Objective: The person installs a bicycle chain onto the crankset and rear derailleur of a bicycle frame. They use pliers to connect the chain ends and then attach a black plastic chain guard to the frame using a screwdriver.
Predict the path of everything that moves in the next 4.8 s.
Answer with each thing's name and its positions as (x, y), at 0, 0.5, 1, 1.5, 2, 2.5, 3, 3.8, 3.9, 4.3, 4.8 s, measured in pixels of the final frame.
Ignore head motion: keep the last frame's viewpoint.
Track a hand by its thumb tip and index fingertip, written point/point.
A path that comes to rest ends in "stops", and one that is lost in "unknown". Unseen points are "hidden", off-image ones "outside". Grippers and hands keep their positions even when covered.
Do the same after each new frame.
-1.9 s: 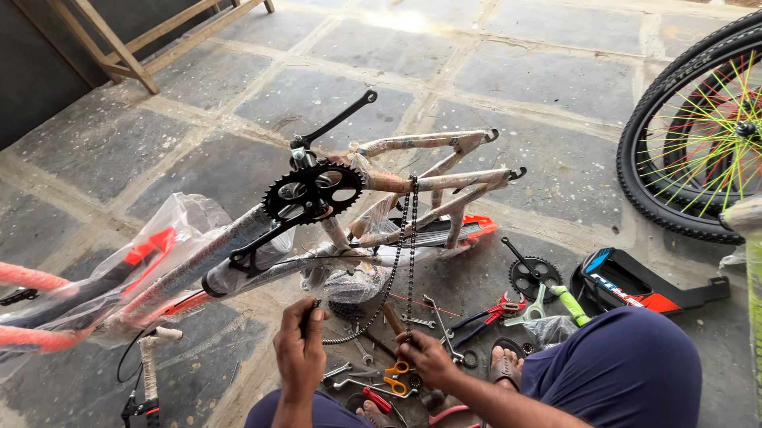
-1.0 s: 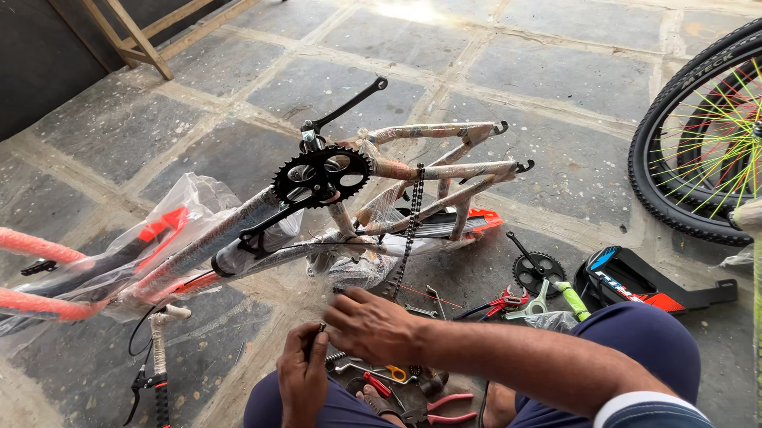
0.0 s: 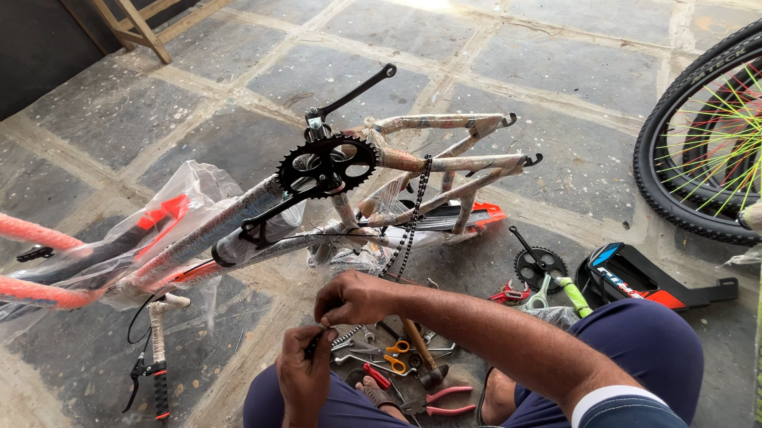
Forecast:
black bicycle chain: (405, 244) (402, 240) (403, 242) (400, 242) (383, 245) (370, 248) (371, 242) (370, 253) (372, 254) (382, 248) (382, 249)
left hand: (331, 333)/(321, 332) (329, 334)/(322, 329) (329, 335)/(323, 332) (316, 327)/(312, 318) (301, 323)/(294, 317) (273, 332)/(267, 328) (287, 320)/(281, 316) (291, 320)/(282, 320) (292, 321)/(283, 321) (291, 327)/(282, 325) (311, 341)/(299, 331)
right hand: (325, 322)/(321, 319) (326, 324)/(323, 320) (327, 325)/(324, 323) (331, 325)/(323, 316) (360, 329)/(352, 319) (441, 328)/(441, 322) (447, 326)/(448, 317) (460, 295)/(461, 289) (457, 297)/(459, 292) (455, 306)/(457, 300) (415, 331)/(409, 325)

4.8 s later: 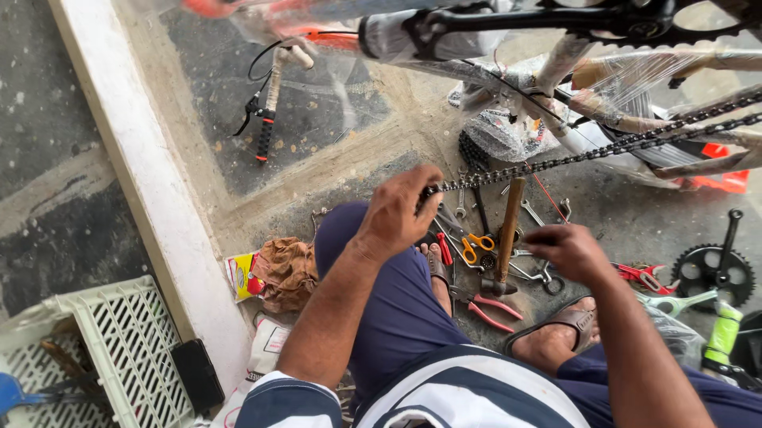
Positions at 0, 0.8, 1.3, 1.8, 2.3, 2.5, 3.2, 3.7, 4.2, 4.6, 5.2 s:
black bicycle chain: (601, 152) (570, 174) (570, 169) (528, 171) (575, 143) (584, 144) (568, 156) (634, 157) (657, 130) (654, 145) (665, 147)
pink-handled combination pliers: (482, 307) (482, 307) (482, 307) (482, 307) (482, 307) (482, 307) (482, 307) (482, 307) (482, 307) (481, 311) (528, 290)
left hand: (443, 194)/(438, 178) (428, 247)/(421, 224) (427, 244)/(423, 225) (450, 201)/(450, 193) (464, 160)/(457, 155) (469, 165)/(461, 156) (494, 177)/(479, 159) (507, 202)/(505, 188) (496, 178)/(497, 176) (503, 173)/(501, 174) (510, 173)/(512, 177)
right hand: (534, 249)/(532, 239) (444, 240)/(435, 228) (442, 245)/(435, 227) (467, 229)/(466, 215) (589, 242)/(596, 240) (599, 241)/(603, 242) (585, 228)/(589, 222) (521, 194)/(517, 184) (490, 262)/(492, 253) (477, 305)/(486, 304) (524, 302)/(533, 300)

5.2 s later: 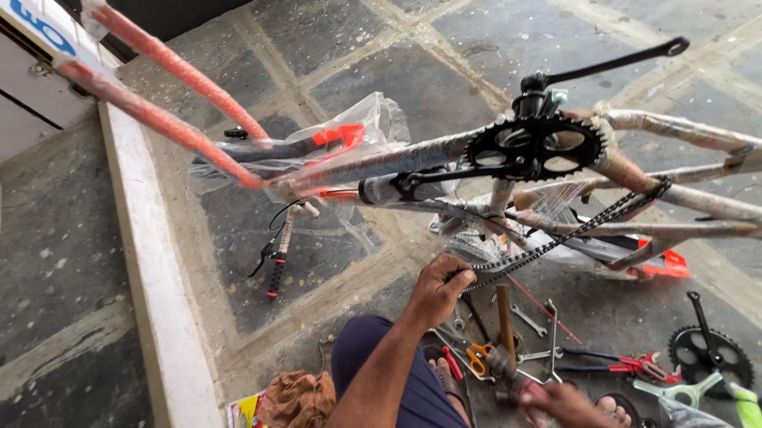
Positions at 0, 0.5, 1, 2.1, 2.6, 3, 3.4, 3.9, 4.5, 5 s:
black bicycle chain: (566, 238) (569, 246) (556, 223) (553, 230) (552, 233) (557, 232) (561, 234) (529, 249) (544, 246) (564, 275)
pink-handled combination pliers: (524, 385) (546, 349) (531, 295) (523, 290) (522, 292) (523, 293) (516, 330) (520, 404) stops
left hand: (468, 274)/(471, 277) (467, 276)/(470, 280) (460, 275)/(462, 277) (461, 281)/(462, 287) (459, 281)/(460, 287) (460, 281)/(461, 288) (457, 279)/(457, 287) (446, 293)/(446, 299) (442, 324)/(446, 320) (536, 419)/(549, 417)
right hand: (524, 399)/(532, 396) (540, 375)/(530, 358) (544, 323)/(534, 296) (557, 309)/(541, 287) (557, 309)/(549, 294) (556, 309)/(550, 297) (530, 359)/(530, 347) (485, 355)/(477, 342) (501, 339)/(490, 330) (617, 396)/(610, 384)

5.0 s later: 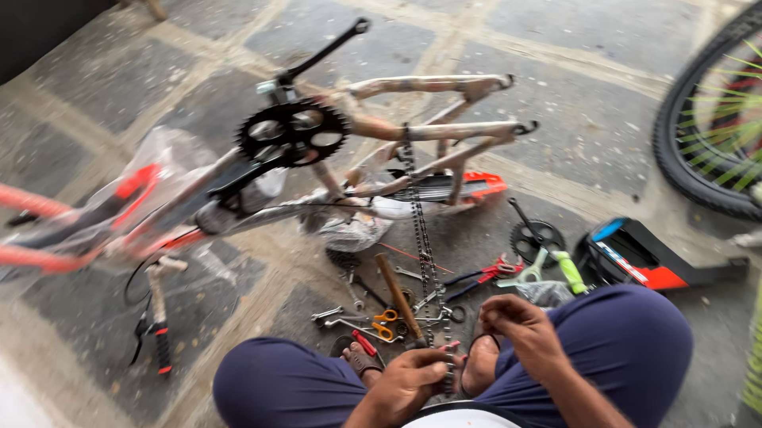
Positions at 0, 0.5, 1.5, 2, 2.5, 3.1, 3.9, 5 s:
black bicycle chain: (421, 238) (463, 219) (482, 199) (483, 199) (487, 216) (485, 228) (479, 234) (479, 197)
pink-handled combination pliers: (450, 352) (450, 352) (450, 352) (450, 352) (450, 352) (450, 352) (410, 377) (528, 330)
left hand: (442, 367)/(453, 360) (544, 304)/(557, 300) (530, 289)/(541, 284) (522, 285)/(533, 276) (521, 277)/(525, 270) (498, 267)/(507, 257) (485, 281)/(490, 271) (493, 270)/(500, 262)
right hand: (493, 316)/(486, 309) (601, 325)/(604, 311) (545, 282)/(558, 273) (537, 277)/(551, 272) (529, 276)/(534, 276) (512, 272)/(516, 267) (409, 384)/(408, 380) (520, 340)/(518, 339)

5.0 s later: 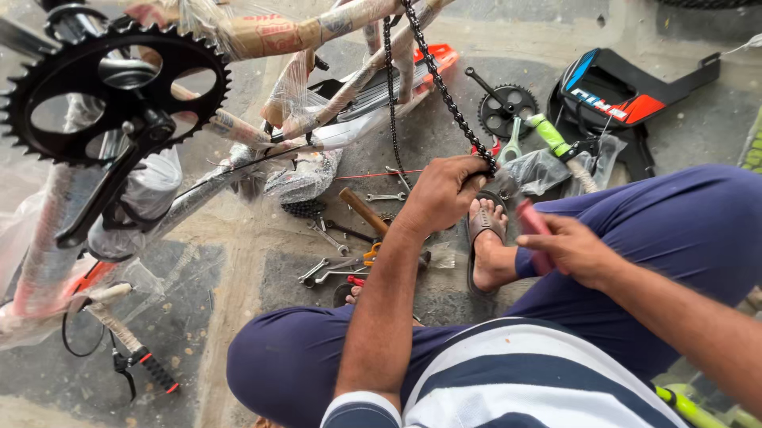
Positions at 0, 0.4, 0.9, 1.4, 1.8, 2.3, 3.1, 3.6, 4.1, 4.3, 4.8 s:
black bicycle chain: (441, 89) (436, 87) (442, 94) (446, 94) (448, 97) (446, 96) (432, 83) (440, 85) (414, 100) (418, 111) (380, 158)
pink-handled combination pliers: (530, 226) (498, 198) (507, 240) (504, 232) (505, 237) (498, 236) (537, 252) (521, 250) (486, 247) (438, 250) (414, 298)
left hand: (481, 179)/(486, 166) (478, 174)/(483, 164) (482, 169)/(485, 158) (480, 171)/(487, 159) (477, 173)/(487, 160) (477, 175)/(486, 163) (491, 178)/(496, 169) (488, 179)/(495, 165) (458, 177)/(458, 164) (431, 201)/(436, 184) (366, 242)/(354, 226)
right hand: (521, 236)/(518, 232) (500, 236)/(492, 224) (525, 281)/(494, 247) (525, 248)/(497, 239) (518, 253)/(495, 252) (518, 242)/(486, 247) (526, 268)/(505, 270) (527, 261)/(503, 265) (471, 252)/(465, 253) (430, 251)/(432, 250) (389, 134)/(369, 119)

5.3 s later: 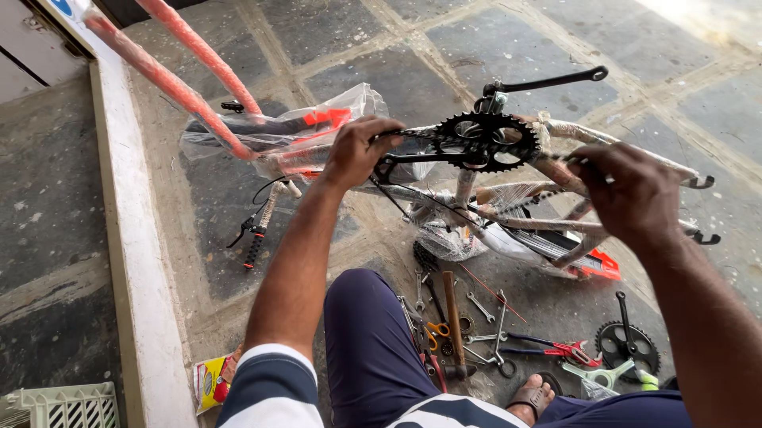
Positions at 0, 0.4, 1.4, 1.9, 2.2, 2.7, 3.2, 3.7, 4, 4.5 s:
black bicycle chain: (524, 160) (576, 123) (575, 157) (567, 166) (561, 153) (533, 175) (508, 163) (501, 175) (489, 176) (486, 173)
left hand: (404, 139)/(406, 129) (474, 116)/(472, 102) (425, 139)/(423, 126) (425, 161)/(428, 159) (426, 161)/(430, 158) (420, 167)/(418, 155) (415, 192)/(415, 183) (398, 209)/(399, 204) (404, 212)/(405, 207) (408, 212)/(409, 207)
right hand: (579, 162)/(579, 156) (676, 146)/(678, 142) unknown

